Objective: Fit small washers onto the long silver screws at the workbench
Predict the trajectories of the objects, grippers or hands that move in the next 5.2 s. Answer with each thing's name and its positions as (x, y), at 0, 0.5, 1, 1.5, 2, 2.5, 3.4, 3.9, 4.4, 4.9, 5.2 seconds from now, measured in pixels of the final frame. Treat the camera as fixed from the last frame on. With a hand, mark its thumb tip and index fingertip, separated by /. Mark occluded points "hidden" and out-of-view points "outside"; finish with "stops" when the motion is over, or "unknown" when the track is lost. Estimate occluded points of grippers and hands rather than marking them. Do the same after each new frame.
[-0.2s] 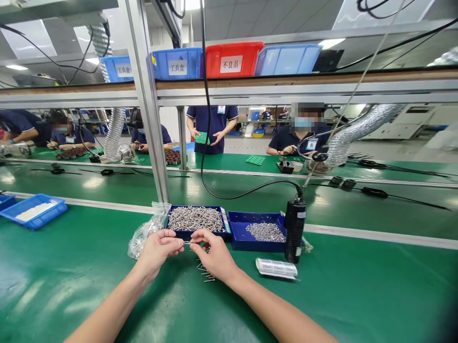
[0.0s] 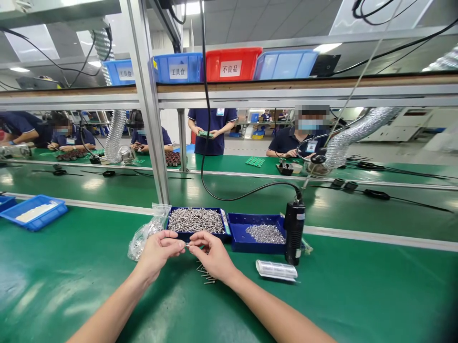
left hand: (185, 243)/(176, 236) (184, 241)/(176, 235) (165, 224)/(157, 223) (171, 229)/(164, 226) (181, 236)/(174, 233) (184, 240)/(179, 237) (183, 242)/(180, 241) (163, 222)/(158, 218) (162, 222)/(156, 217) (175, 232)/(168, 226) (184, 238)/(179, 235)
right hand: (190, 247)/(190, 242) (187, 249)/(187, 241) (193, 254)/(185, 250) (175, 283)/(177, 281) (194, 243)/(191, 232) (190, 248)/(192, 233) (182, 250)/(181, 248) (177, 255)/(177, 251) (162, 260)/(164, 250) (169, 298)/(176, 283) (193, 238)/(190, 241)

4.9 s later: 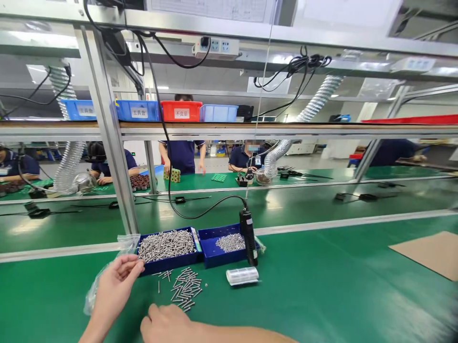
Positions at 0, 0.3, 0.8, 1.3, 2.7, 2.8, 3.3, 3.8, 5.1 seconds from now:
left hand: (144, 263)/(136, 259) (153, 267)/(148, 265) (154, 267)/(147, 265) (153, 268)/(148, 257) (155, 270)/(148, 260) (157, 271)/(150, 261) (150, 268)/(145, 257) (148, 265)/(138, 254) (144, 271)/(142, 250)
right hand: outside/(148, 327) (163, 264)/(160, 269) (161, 269)/(157, 269) (158, 273)/(157, 267) (175, 248)/(177, 248) (176, 247)/(177, 248) (168, 251)/(164, 248) (156, 270)/(152, 259) (153, 263)/(155, 255)

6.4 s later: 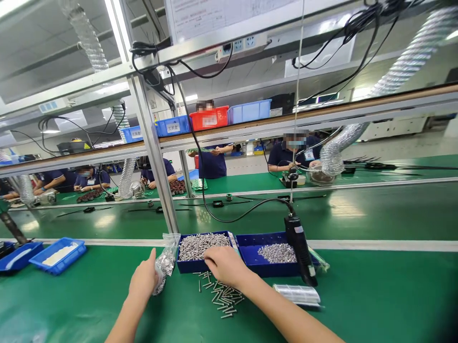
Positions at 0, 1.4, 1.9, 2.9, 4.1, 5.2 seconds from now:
small bunch of long silver screws: (207, 255) hidden outside hidden hidden hidden

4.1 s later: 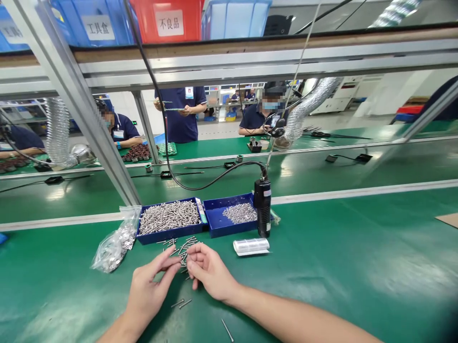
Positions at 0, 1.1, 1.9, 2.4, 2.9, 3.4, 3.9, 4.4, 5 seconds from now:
long silver screw: (184, 264) (182, 263) (183, 266) (169, 268) hidden hidden hidden hidden hidden
long silver screw: (185, 304) (185, 304) (185, 304) (185, 304) (182, 303) (180, 267) stops
left hand: (177, 269)/(175, 248) (177, 261)/(169, 242) (178, 266)/(172, 242) (165, 266)/(168, 242) (158, 265)/(162, 240) (174, 262)/(167, 241) stops
right hand: (186, 263)/(187, 255) (188, 263)/(187, 255) (186, 263)/(187, 253) (185, 275)/(184, 270) (190, 306)/(180, 303) (186, 267)/(183, 266) (184, 264)/(182, 264) (184, 267)/(181, 272) (181, 270)/(178, 273)

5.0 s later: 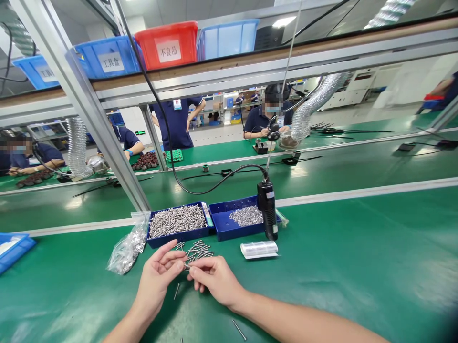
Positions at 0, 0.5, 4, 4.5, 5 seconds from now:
long silver screw: (187, 267) (176, 267) hidden hidden hidden
right hand: (189, 270)/(186, 274) (189, 297)/(181, 286) unknown

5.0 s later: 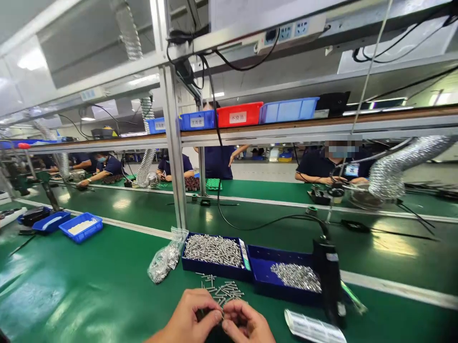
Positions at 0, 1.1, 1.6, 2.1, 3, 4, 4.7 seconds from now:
long silver screw: hidden hidden hidden (218, 324) (220, 308) stops
left hand: (222, 314)/(223, 319) (157, 263)/(160, 270) (161, 270)/(162, 274) (158, 266)/(162, 269) (219, 302)/(212, 312) (214, 300)/(214, 300) (217, 303)/(214, 304)

